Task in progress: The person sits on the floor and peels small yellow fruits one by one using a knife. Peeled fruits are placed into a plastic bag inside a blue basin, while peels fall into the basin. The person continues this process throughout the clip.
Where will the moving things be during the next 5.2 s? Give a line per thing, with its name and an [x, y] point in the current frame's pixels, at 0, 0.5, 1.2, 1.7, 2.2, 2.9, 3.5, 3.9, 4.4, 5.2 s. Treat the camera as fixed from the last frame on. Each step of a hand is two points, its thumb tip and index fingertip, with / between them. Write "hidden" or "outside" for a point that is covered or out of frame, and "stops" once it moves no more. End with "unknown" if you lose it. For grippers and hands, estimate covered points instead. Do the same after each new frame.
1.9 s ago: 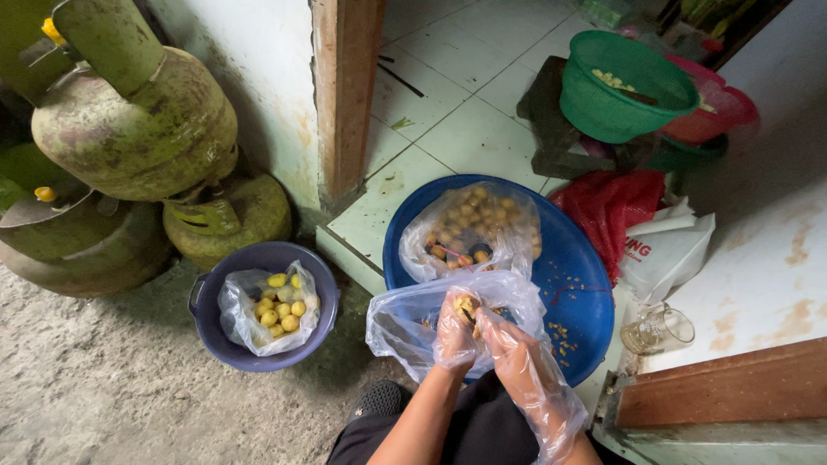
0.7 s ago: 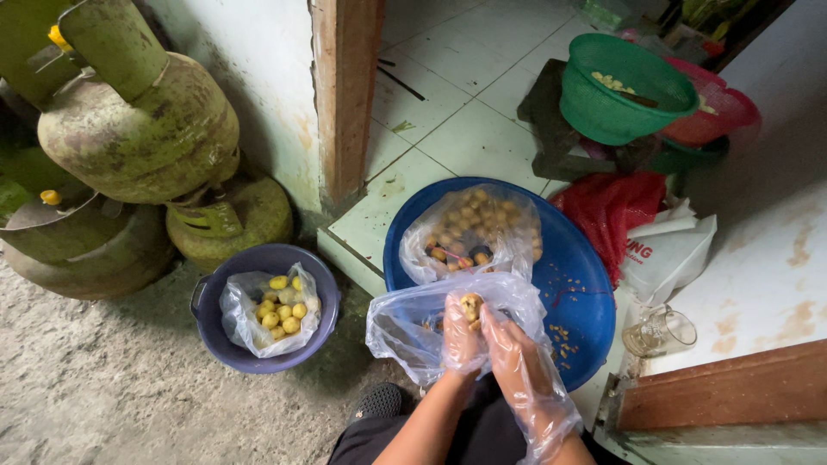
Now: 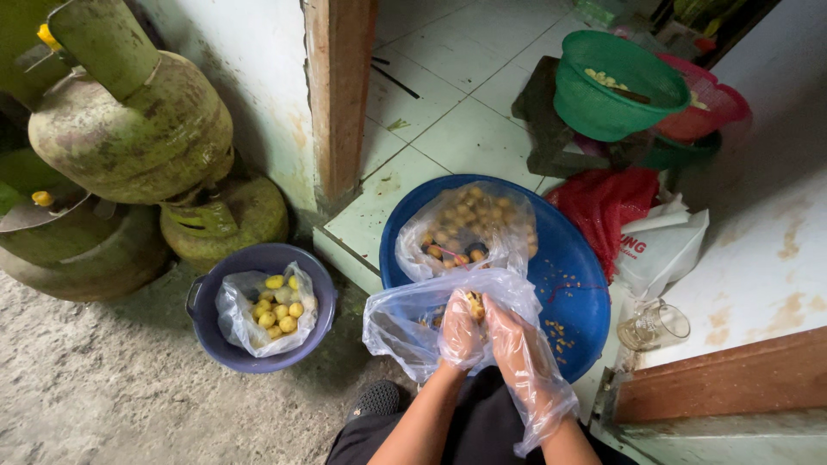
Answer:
small knife: hidden hidden [505, 296] [507, 301] [510, 302] [519, 294] [479, 312] [473, 315] [473, 311] [468, 319]
left hand: [458, 304]/[475, 292] [458, 297]/[471, 301] [452, 295]/[476, 291] [459, 286]/[478, 281] [467, 297]/[486, 299] [476, 297]/[491, 302] [462, 297]/[478, 297] [453, 300]/[474, 299] [455, 305]/[475, 304] [442, 296]/[474, 290]
right hand: [496, 321]/[487, 298] [491, 324]/[482, 303] [531, 326]/[508, 297] [517, 325]/[508, 304] [524, 324]/[517, 303] [527, 317]/[528, 294] [498, 334]/[491, 314] [494, 338]/[483, 316] [493, 332]/[484, 310] [488, 340]/[480, 319]

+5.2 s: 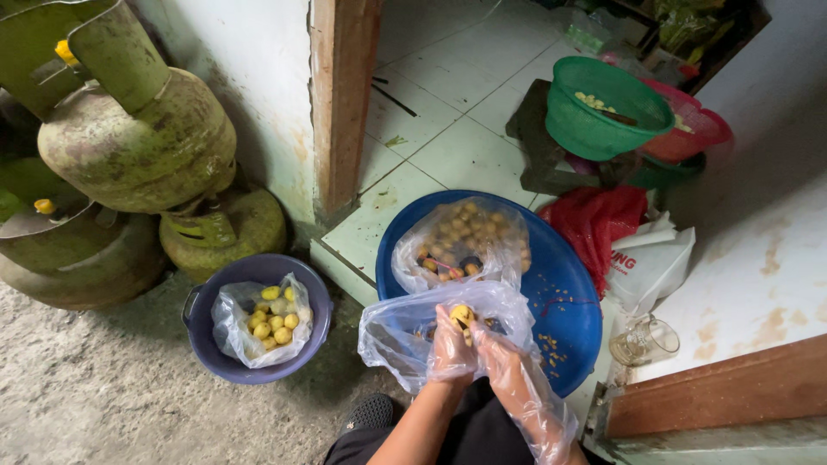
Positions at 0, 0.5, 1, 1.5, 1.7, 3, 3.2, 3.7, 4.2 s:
small yellow fruit: [460, 314] [460, 317] [479, 321] [487, 321] [474, 319] [466, 319] [467, 317] [481, 331] [456, 321]
small knife: [464, 327] [465, 326] [480, 313] [504, 303] [506, 308] [468, 328] [466, 326] [481, 309] [461, 325]
left hand: [438, 306]/[469, 299] [445, 302]/[469, 293] [460, 310]/[482, 309] [468, 306]/[493, 320] [457, 303]/[476, 308] [442, 306]/[469, 311] [441, 306]/[469, 311] [455, 313]/[477, 321] [447, 316]/[459, 313]
right hand: [484, 347]/[475, 327] [481, 343]/[472, 324] [499, 331]/[490, 314] [518, 330]/[511, 306] [520, 336]/[507, 314] [484, 347]/[478, 325] [481, 349]/[476, 326] [495, 334]/[491, 312] [479, 346]/[473, 328]

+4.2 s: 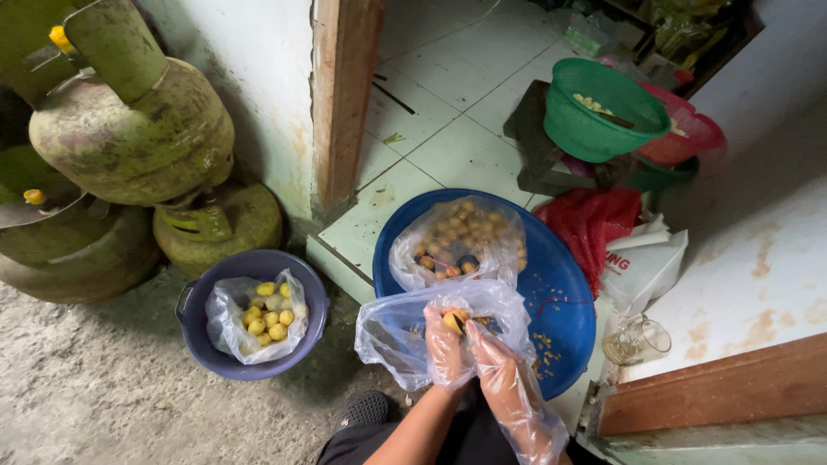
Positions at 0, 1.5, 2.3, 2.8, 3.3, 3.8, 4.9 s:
small yellow fruit: [454, 320] [473, 326] [464, 331] [477, 342] [483, 328] [462, 326] [466, 332]
small knife: [460, 324] [482, 318] [471, 335] [478, 334] [493, 321] [466, 336] [469, 336]
left hand: [445, 315]/[456, 313] [461, 311]/[472, 317] [452, 305]/[465, 328] [481, 323]/[490, 326] [467, 309]/[484, 327] [450, 304]/[472, 312] [465, 314]/[473, 327]
right hand: [477, 345]/[471, 327] [495, 339]/[489, 321] [491, 354]/[481, 333] [497, 349]/[489, 331] [506, 345]/[499, 327] [485, 352]/[476, 332] [488, 352]/[479, 334]

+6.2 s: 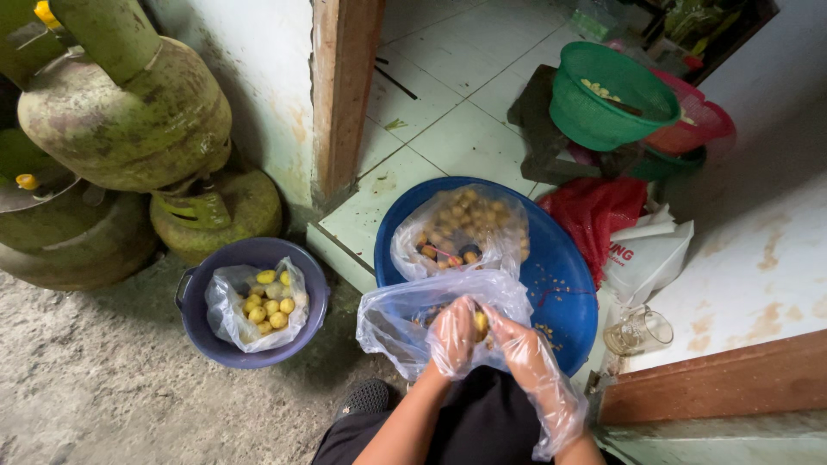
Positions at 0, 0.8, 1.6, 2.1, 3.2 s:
small yellow fruit: [479, 322] [484, 321] [460, 308] [479, 320] [464, 310]
left hand: [478, 319]/[467, 298] [471, 310]/[473, 308] [447, 298]/[466, 306] [473, 313]/[477, 314] [453, 300]/[463, 305]

